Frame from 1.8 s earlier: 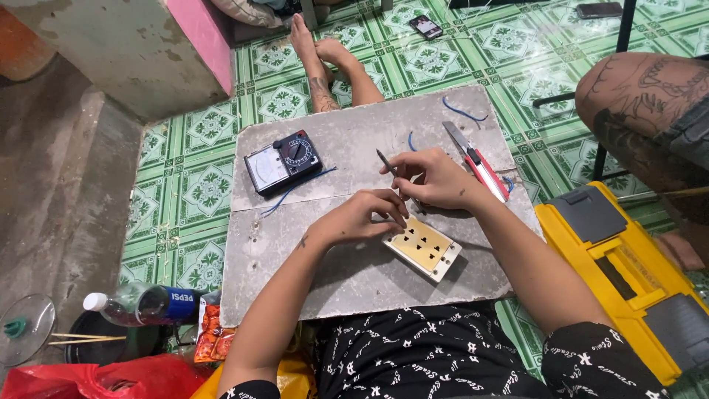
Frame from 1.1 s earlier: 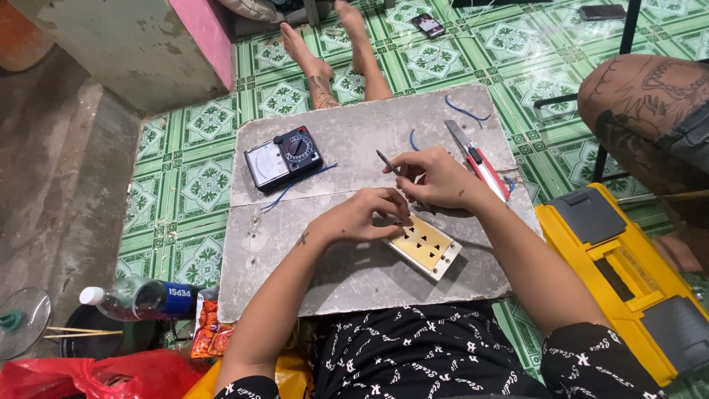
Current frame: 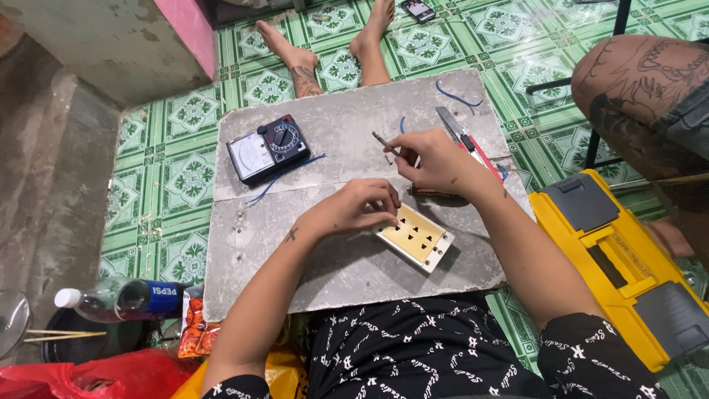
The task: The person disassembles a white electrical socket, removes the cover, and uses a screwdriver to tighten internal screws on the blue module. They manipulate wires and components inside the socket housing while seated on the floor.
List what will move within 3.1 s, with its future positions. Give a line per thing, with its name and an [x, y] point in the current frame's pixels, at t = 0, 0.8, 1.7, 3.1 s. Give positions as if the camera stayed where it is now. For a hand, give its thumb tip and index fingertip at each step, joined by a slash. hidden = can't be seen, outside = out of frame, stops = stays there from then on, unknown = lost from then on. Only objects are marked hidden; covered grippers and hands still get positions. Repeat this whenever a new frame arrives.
white socket faceplate with wired module: [414, 235] [412, 234] [381, 183] [367, 214]
cream plastic socket back box: [409, 253] [409, 253] [409, 253] [424, 140]
thin metal screwdriver shaft: [395, 153] [398, 153] [402, 145] [446, 122]
left hand: [396, 222]/[394, 217] [386, 193]/[385, 172] [373, 186]/[373, 186] [369, 185]/[361, 183]
right hand: [402, 160]/[391, 150] [405, 158]/[395, 148] [410, 153]/[402, 145] [439, 133]/[449, 129]

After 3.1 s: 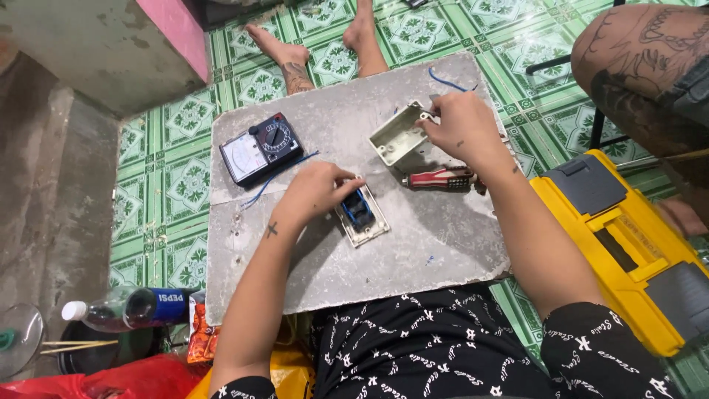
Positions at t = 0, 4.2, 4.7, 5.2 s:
white socket faceplate with wired module: [359, 212] [366, 177] [364, 182] [358, 170]
cream plastic socket back box: [401, 134] [416, 100] stops
red and beige screwdriver handle: [439, 180] [437, 147] [449, 145] [449, 145]
right hand: [425, 124]/[436, 120] [431, 151]/[435, 141] [391, 176]/[366, 159] [370, 166]/[377, 156]

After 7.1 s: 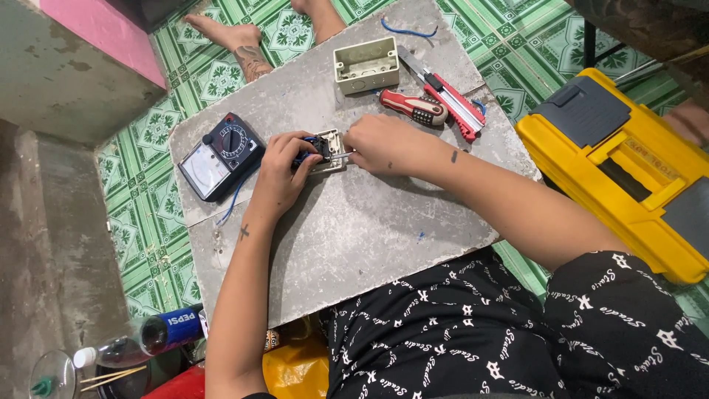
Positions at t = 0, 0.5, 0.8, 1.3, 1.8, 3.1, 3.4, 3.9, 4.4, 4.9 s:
white socket faceplate with wired module: [318, 152] [318, 152] [318, 152] [317, 152] [314, 153] [316, 156] [316, 156] [317, 161] [316, 166] [313, 166]
thin metal screwdriver shaft: [359, 151] [365, 154] [374, 143] [372, 137] [372, 137] [368, 137] [368, 142] [368, 144] [367, 151] [364, 148]
left hand: [322, 153]/[314, 153] [320, 153]/[314, 153] [319, 157]/[315, 153] [321, 165]/[309, 162] [319, 166]/[308, 162] [320, 169]/[306, 161] [319, 170]/[305, 165] [325, 179]/[315, 141] [326, 186]/[315, 153] [324, 185]/[314, 151]
right hand: [355, 152]/[360, 151] [351, 147]/[363, 152] [354, 149]/[358, 149] [350, 144]/[361, 146] [353, 148]/[358, 147] [354, 136]/[364, 135] [354, 142]/[362, 143] [355, 145]/[360, 141] [355, 150]/[360, 145] [353, 150]/[355, 147]

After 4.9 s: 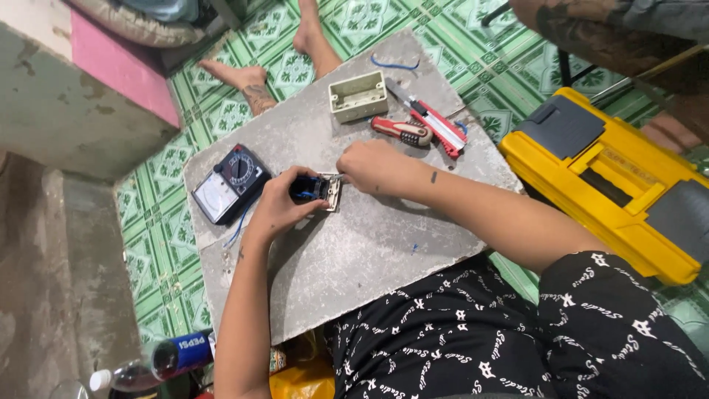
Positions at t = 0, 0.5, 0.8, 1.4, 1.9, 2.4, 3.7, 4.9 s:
left hand: [325, 207]/[315, 176] [326, 209]/[316, 178] [325, 208]/[317, 178] [325, 206]/[316, 177] [325, 206]/[314, 177] [325, 207]/[314, 178] [333, 211]/[314, 186] [319, 211]/[303, 185]

